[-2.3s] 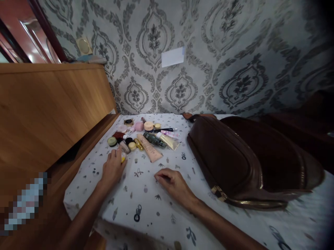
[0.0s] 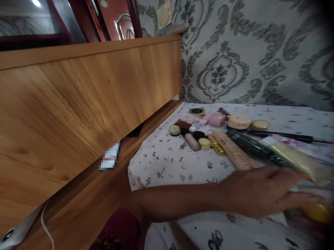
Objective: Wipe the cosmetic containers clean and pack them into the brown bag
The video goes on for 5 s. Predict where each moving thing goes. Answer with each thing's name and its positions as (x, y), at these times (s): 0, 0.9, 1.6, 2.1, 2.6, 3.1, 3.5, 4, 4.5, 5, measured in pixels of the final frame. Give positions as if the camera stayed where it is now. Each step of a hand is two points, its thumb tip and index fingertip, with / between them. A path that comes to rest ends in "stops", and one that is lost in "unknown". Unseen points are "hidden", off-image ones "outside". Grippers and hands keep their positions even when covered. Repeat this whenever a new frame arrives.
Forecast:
small jar with yellow lid: (316, 207) outside outside (324, 223) (308, 223) (315, 218) (333, 228) (331, 246) outside outside
white cleaning wipe: (305, 189) hidden (313, 211) (289, 212) (281, 214) (278, 209) (304, 223) (308, 224) (311, 224) (317, 238)
left hand: (304, 199)/(308, 192) outside (314, 218)/outside (298, 202)/(291, 197) outside/(286, 196) (313, 188)/(287, 195) (329, 205)/(302, 211) unknown

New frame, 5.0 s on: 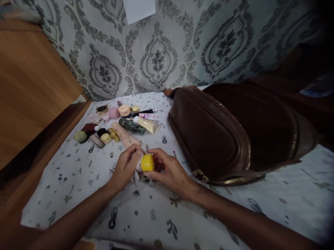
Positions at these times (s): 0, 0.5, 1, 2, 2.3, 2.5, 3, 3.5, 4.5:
small jar with yellow lid: (147, 163) (141, 174) (149, 162) (150, 166) (151, 167) (153, 170) (151, 159) (189, 199) (214, 138)
white cleaning wipe: (137, 170) (128, 178) (133, 179) (142, 162) (146, 167) (147, 170) (141, 160) (156, 151) hidden
left hand: (143, 148)/(143, 156) (146, 152)/(142, 160) (142, 153)/(150, 171) (158, 175)/(148, 160) (156, 170)/(151, 165) (154, 172)/(153, 166) (141, 166)/(156, 156) (155, 150)/(167, 138) (229, 158)/(238, 142)
right hand: (144, 173)/(144, 154) (145, 180)/(137, 166) (146, 167)/(147, 153) (155, 170)/(148, 158) (153, 173)/(152, 167) (149, 177)/(152, 173) (151, 165)/(147, 166) outside/(177, 179) (221, 149)/(205, 139)

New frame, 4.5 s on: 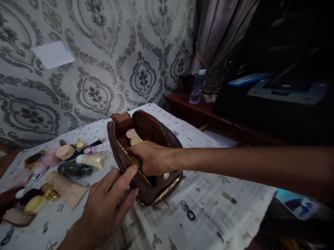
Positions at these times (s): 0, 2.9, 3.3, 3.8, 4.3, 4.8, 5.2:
white cleaning wipe: hidden hidden hidden hidden (47, 172) (48, 226) outside
peach jar with dark blue lid: (65, 152) (65, 152) (65, 152) (68, 151) (52, 151) (73, 203) (67, 227)
left hand: (132, 187)/(137, 168) (115, 228)/(119, 208) (78, 189)/(83, 179) (71, 152)/(66, 148) (53, 154)/(44, 147) (34, 198)/(60, 186) (37, 212)/(77, 198)

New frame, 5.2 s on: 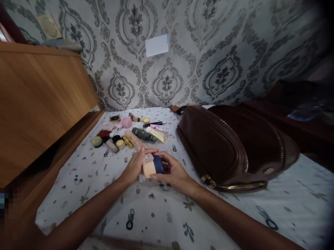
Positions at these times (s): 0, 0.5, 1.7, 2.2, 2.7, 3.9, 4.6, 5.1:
white cleaning wipe: (142, 175) (152, 158) (146, 162) (137, 177) (136, 176) (151, 162) (147, 176) (145, 170)
peach jar with dark blue lid: (153, 166) (158, 160) (155, 162) (152, 166) (150, 167) (163, 152) (160, 159) (157, 161)
left hand: (145, 146)/(157, 152) (154, 158)/(155, 151) (153, 154)/(153, 153) (151, 151)/(151, 158) (150, 152)/(148, 157) (154, 163)/(151, 140) (151, 151)/(153, 147) (143, 145)/(151, 146)
right hand: (150, 178)/(153, 157) (153, 169)/(159, 154) (153, 169)/(155, 158) (155, 173)/(151, 159) (152, 177)/(152, 158) (168, 147)/(159, 153) (155, 168)/(158, 152) (154, 170)/(156, 155)

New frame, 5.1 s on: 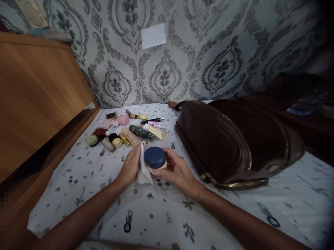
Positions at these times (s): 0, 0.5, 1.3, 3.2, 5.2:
white cleaning wipe: (143, 170) (149, 162) (159, 158) hidden hidden
peach jar with dark blue lid: (156, 160) (156, 167) (164, 167) hidden (208, 110)
left hand: (140, 143)/(149, 145) (161, 169)/(160, 156) (154, 167)/(166, 151) (231, 157)/(266, 141) (220, 166)/(241, 145)
right hand: (152, 171)/(154, 154) (152, 177)/(152, 163) (157, 160)/(160, 164) unknown

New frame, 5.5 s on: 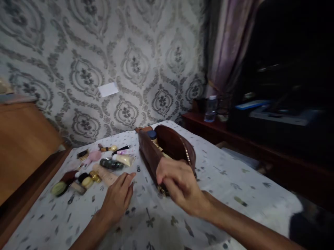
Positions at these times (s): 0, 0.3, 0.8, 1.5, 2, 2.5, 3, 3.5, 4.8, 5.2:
white cleaning wipe: hidden hidden hidden hidden hidden hidden hidden hidden (108, 201) (104, 207)
round pink jar: (95, 156) (95, 156) (95, 156) (95, 156) (95, 156) (95, 156) (95, 153) (98, 153) (119, 182) (119, 184)
left hand: (131, 184)/(138, 175) (118, 183)/(124, 176) (115, 185)/(121, 181) (117, 185)/(121, 181) (117, 185)/(120, 182) (117, 185)/(120, 182) (86, 159)/(91, 151) (95, 159)/(98, 153) (105, 202)/(109, 191) (97, 220)/(105, 201)
right hand: (163, 174)/(161, 187) (139, 193)/(133, 201) (124, 162)/(125, 158) (117, 152)/(117, 151) (110, 152)/(109, 151) (111, 153)/(111, 152) (119, 166)/(118, 163) (120, 170)/(117, 167) (115, 194)/(118, 178) (114, 198)/(115, 177)

